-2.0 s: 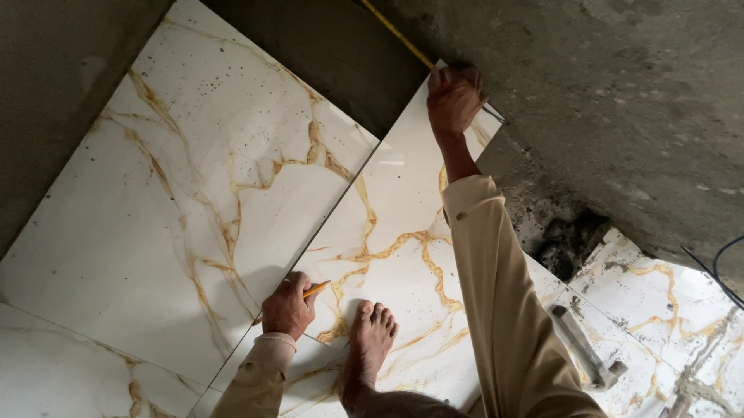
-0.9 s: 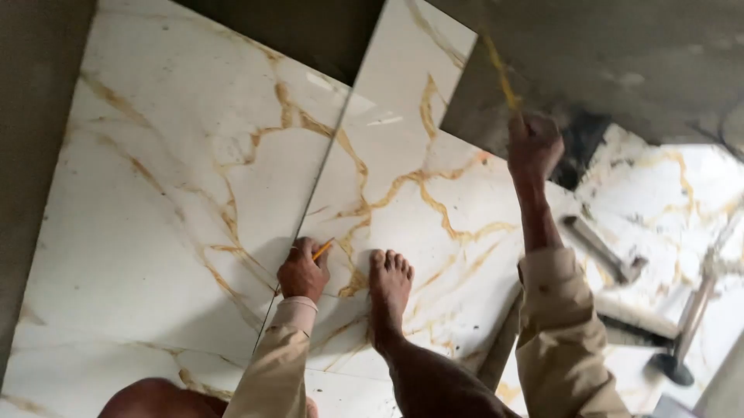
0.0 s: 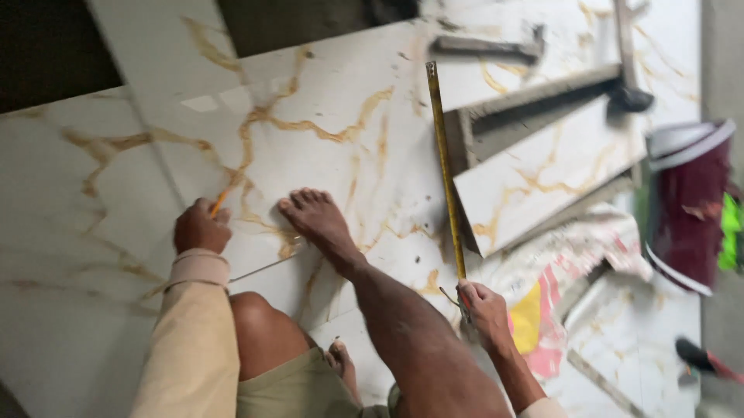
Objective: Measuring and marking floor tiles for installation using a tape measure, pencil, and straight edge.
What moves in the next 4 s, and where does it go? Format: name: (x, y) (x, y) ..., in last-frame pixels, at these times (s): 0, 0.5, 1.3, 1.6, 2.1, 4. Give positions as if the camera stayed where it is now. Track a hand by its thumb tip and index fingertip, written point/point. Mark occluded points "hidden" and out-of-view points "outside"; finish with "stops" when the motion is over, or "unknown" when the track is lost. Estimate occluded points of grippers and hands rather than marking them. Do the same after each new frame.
yellow tape measure: (464, 290) (517, 357) (533, 412) (518, 409) (590, 400) hidden
orange pencil: (219, 202) (230, 236) (328, 204) (415, 185) (463, 191) (632, 89)
left hand: (227, 214)/(216, 210) (240, 243)/(225, 241) (335, 212)/(329, 214) (420, 197)/(415, 197) (472, 200)/(458, 193) (660, 104)/(648, 84)
right hand: (288, 214)/(285, 208) (518, 351)/(515, 351) (539, 399)/(528, 402) (529, 397)/(516, 396) (525, 408)/(512, 408) (495, 262)/(490, 268)

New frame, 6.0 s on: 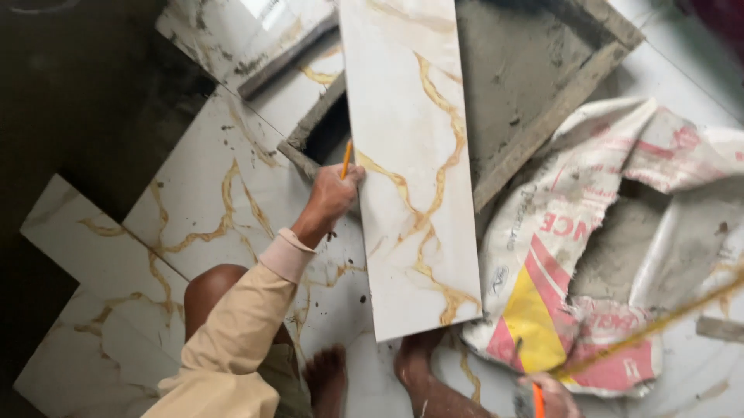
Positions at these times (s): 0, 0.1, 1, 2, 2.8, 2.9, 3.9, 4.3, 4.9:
yellow tape measure: (535, 397) (518, 403) (570, 384) (481, 319) (473, 321) (474, 322) (460, 317) stops
orange pencil: (345, 165) (341, 175) (391, 305) (347, 174) (349, 152) (351, 150) (323, 143) stops
white and gold marble tile strip: (412, 157) (401, 163) (369, 167) (404, 153) stops
left hand: (362, 171)/(359, 187) (359, 180)/(361, 194) (407, 300)/(403, 325) (371, 168)/(373, 175) (356, 151)/(364, 137) (362, 147)/(365, 137) (339, 131)/(346, 122) (341, 134)/(347, 127) (331, 133)/(333, 143)
right hand: (536, 379)/(523, 383) (533, 387)/(510, 387) (571, 381)/(563, 385) (474, 307)/(474, 314) (461, 311)/(461, 318) (462, 312)/(461, 319) (447, 312)/(450, 312) (448, 313)/(450, 312) (450, 317)/(445, 317)

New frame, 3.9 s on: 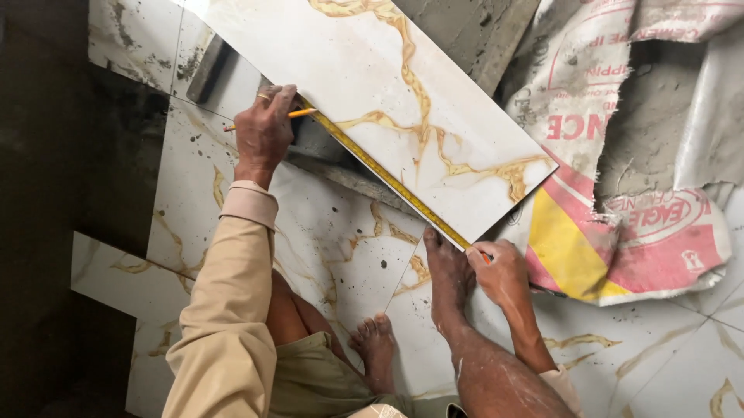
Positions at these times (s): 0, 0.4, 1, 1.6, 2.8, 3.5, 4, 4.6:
yellow tape measure: (477, 253) (479, 255) (474, 258) (475, 256) (465, 255) (466, 255) (537, 198) (561, 185)
orange pencil: (279, 117) (280, 122) (280, 122) (284, 121) (284, 116) (284, 116) (335, 23) (351, 16)
left hand: (291, 99)/(294, 86) (293, 101)/(298, 91) (285, 103)/(291, 113) (287, 106)/(292, 115) (284, 100)/(293, 112) (281, 104)/(291, 115) (328, 26)/(342, 24) (339, 17)/(339, 16)
right hand: (467, 251)/(471, 249) (467, 251)/(471, 250) (469, 256)/(466, 256) (469, 252)/(471, 250) (466, 251)/(471, 250) (466, 252)/(470, 250) (526, 193)/(528, 203) (554, 177)/(553, 176)

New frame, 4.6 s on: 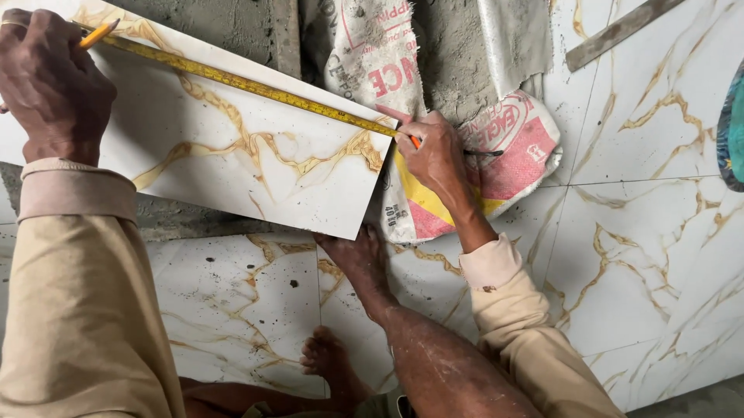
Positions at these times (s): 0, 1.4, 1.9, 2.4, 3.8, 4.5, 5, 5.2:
yellow tape measure: (409, 139) (409, 132) (410, 133) (410, 133) (409, 135) (427, 186) (431, 260) (373, 270)
orange pencil: (84, 43) (97, 43) (93, 32) (90, 54) (89, 61) (99, 186) (204, 250) (277, 272)
left hand: (67, 49)/(66, 48) (72, 37)/(83, 43) (74, 32)/(88, 38) (72, 48)/(83, 55) (68, 54)/(86, 60) (77, 174)/(94, 186) (214, 233)/(218, 235) (303, 266)/(301, 260)
right hand: (400, 134)/(400, 132) (400, 130)/(400, 125) (400, 132)/(401, 124) (402, 131)/(402, 124) (403, 131)/(401, 121) (415, 175)/(419, 181) (426, 253)/(422, 215) (364, 287)/(352, 233)

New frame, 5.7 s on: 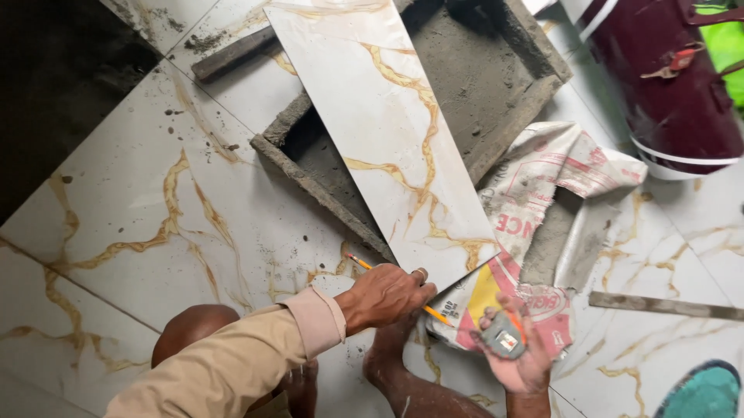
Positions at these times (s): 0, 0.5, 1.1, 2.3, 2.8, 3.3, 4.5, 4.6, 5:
yellow tape measure: (503, 336) (500, 402) (505, 405) hidden hidden hidden hidden hidden hidden
orange pencil: (401, 290) (460, 298) (379, 202) (366, 179) (375, 194) (373, 270) (463, 263) (445, 274) (333, 378)
white and gold marble tile strip: (381, 139) (381, 139) (381, 139) (403, 140) (403, 132) (382, 191) (380, 199) stops
long flat straight edge: (666, 305) (666, 305) (666, 305) hidden hidden hidden (545, 146) (538, 139) (507, 168)
left hand: (409, 287)/(414, 291) (477, 318)/(476, 314) (375, 207)/(396, 197) (374, 188)/(375, 185) (383, 193)/(382, 191) (381, 248)/(383, 263) (457, 262)/(475, 244) (445, 273)/(453, 242) (338, 365)/(349, 331)
right hand: (520, 326)/(496, 299) (516, 386)/(508, 386) (575, 341)/(578, 354) (351, 359)/(353, 344) unknown

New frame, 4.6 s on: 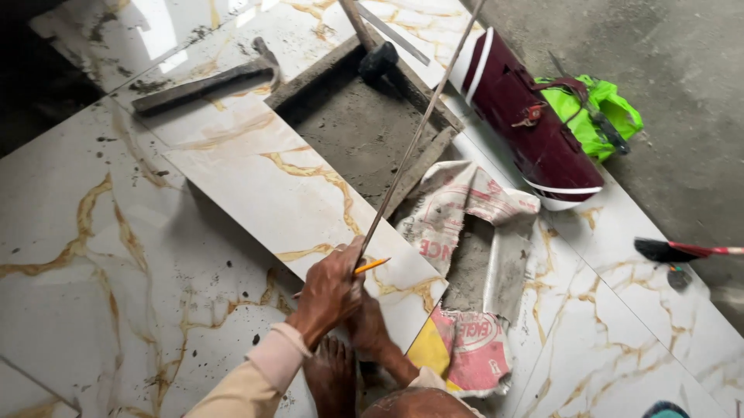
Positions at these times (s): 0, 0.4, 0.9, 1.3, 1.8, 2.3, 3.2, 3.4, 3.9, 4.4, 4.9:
orange pencil: (358, 271) (231, 377) outside (119, 415) (68, 337) (113, 309) (186, 228) (156, 202) (75, 187) (69, 215) (118, 240)
long flat straight edge: (416, 139) (388, 166) (270, 262) (245, 249) (150, 191) (226, 186) (284, 154) (296, 188) (296, 191) (293, 194) (278, 163)
left hand: (358, 270)/(363, 238) (239, 363)/(252, 321) (88, 415)/(105, 375) outside/(153, 383) (102, 342)/(101, 311) (133, 308)/(148, 280) (205, 215)/(192, 232) (171, 188)/(179, 220) (14, 152)/(115, 181) (87, 199)/(94, 235) (150, 249)/(156, 240)
right hand: (344, 303)/(345, 305) (421, 186)/(395, 169) (325, 195)/(324, 203) (274, 207)/(281, 210) (141, 319)/(151, 304) (352, 203)/(372, 189) (334, 187)/(356, 172) stops

